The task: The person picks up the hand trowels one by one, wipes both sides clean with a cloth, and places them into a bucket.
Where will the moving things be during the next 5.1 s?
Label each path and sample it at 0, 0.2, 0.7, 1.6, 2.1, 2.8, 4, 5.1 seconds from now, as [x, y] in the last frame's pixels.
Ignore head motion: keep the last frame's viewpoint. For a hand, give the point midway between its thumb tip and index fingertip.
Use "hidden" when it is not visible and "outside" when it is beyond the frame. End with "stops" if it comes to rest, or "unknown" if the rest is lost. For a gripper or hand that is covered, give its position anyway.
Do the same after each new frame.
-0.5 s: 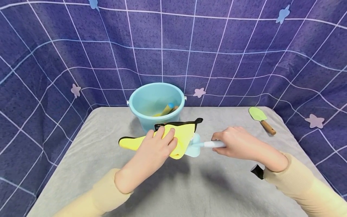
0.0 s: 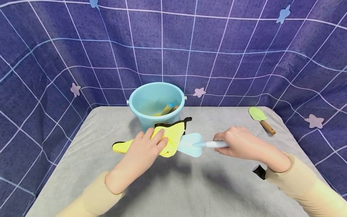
yellow and gray cloth: [159, 140] [156, 141] [148, 143] [160, 135] [178, 140] [183, 146] [173, 145] [162, 144]
left hand: [156, 142] [152, 142] [145, 142] [155, 133] [176, 138] [181, 148] [170, 148] [159, 142]

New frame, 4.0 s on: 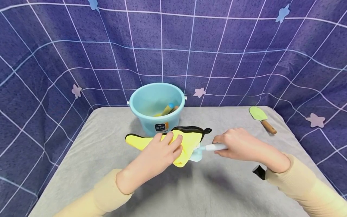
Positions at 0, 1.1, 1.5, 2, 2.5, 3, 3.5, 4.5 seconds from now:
yellow and gray cloth: [173, 145] [162, 144] [162, 145] [166, 153] [179, 155] [184, 157] [181, 157] [171, 153]
light blue trowel with white handle: [203, 148] [209, 144] [210, 139] [206, 139] [202, 139] [196, 141] [196, 143] [201, 143]
left hand: [170, 148] [159, 143] [158, 142] [164, 142] [169, 142] [177, 143] [174, 145] [165, 141]
right hand: [213, 151] [219, 148] [219, 145] [215, 144] [211, 145] [207, 145] [206, 147] [211, 147]

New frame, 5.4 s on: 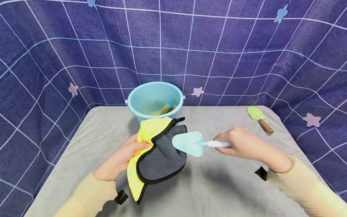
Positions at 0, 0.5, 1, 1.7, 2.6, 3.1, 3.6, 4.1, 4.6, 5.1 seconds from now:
yellow and gray cloth: [156, 155] [151, 154] [146, 152] [161, 155] [179, 154] [177, 155] [171, 154] [163, 155] [157, 155] [153, 155]
light blue trowel with white handle: [204, 144] [207, 143] [211, 139] [207, 139] [198, 140] [198, 141] [201, 142] [202, 143] stops
left hand: [149, 142] [143, 142] [138, 141] [156, 142] [173, 140] [171, 141] [166, 140] [157, 141] [151, 142] [145, 142]
right hand: [214, 148] [216, 147] [220, 144] [216, 145] [208, 145] [207, 145] [210, 145] [212, 146] stops

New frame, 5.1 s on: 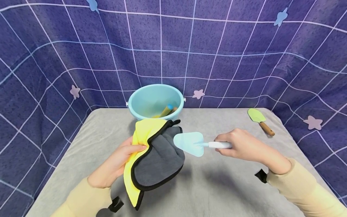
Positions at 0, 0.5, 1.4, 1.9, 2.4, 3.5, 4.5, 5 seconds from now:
yellow and gray cloth: [153, 157] [148, 158] [159, 166] [171, 164] [177, 161] [180, 159] [168, 157] [163, 156]
left hand: [145, 144] [137, 146] [155, 152] [166, 149] [174, 148] [174, 144] [161, 142] [154, 143]

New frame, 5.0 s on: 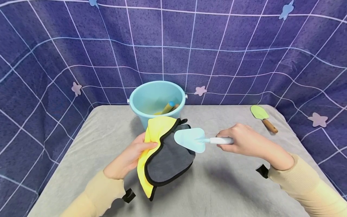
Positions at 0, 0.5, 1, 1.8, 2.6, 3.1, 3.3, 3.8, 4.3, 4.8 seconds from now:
yellow and gray cloth: [164, 154] [157, 156] [152, 153] [152, 148] [151, 134] [151, 135] [149, 139] [145, 143] [148, 144] [150, 144]
light blue trowel with white handle: [207, 140] [208, 141] [208, 141] [210, 137] [203, 111] [193, 100] [189, 98] [175, 99] [162, 105] [160, 107]
left hand: [156, 141] [148, 145] [141, 141] [141, 144] [136, 140] [134, 140] [133, 142] [134, 143] [137, 143] [139, 144]
right hand: [217, 145] [218, 146] [220, 146] [218, 142] [210, 118] [201, 107] [197, 105] [182, 105] [169, 107] [168, 108]

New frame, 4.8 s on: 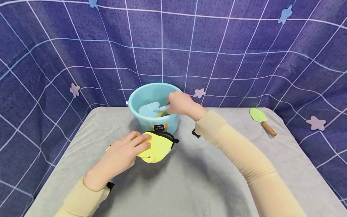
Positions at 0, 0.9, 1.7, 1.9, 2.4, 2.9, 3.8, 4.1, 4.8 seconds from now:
yellow and gray cloth: [149, 146] [153, 148] [155, 149] [155, 149] [154, 150] [155, 150] [158, 150] stops
light blue trowel with white handle: [159, 109] [157, 115] hidden hidden hidden [172, 111] stops
left hand: [138, 146] [141, 148] [143, 149] [143, 149] [143, 150] [143, 151] [146, 150] stops
right hand: [167, 110] [159, 110] [161, 113] [161, 113] [166, 109] [174, 107] [214, 118] [222, 120] [239, 126]

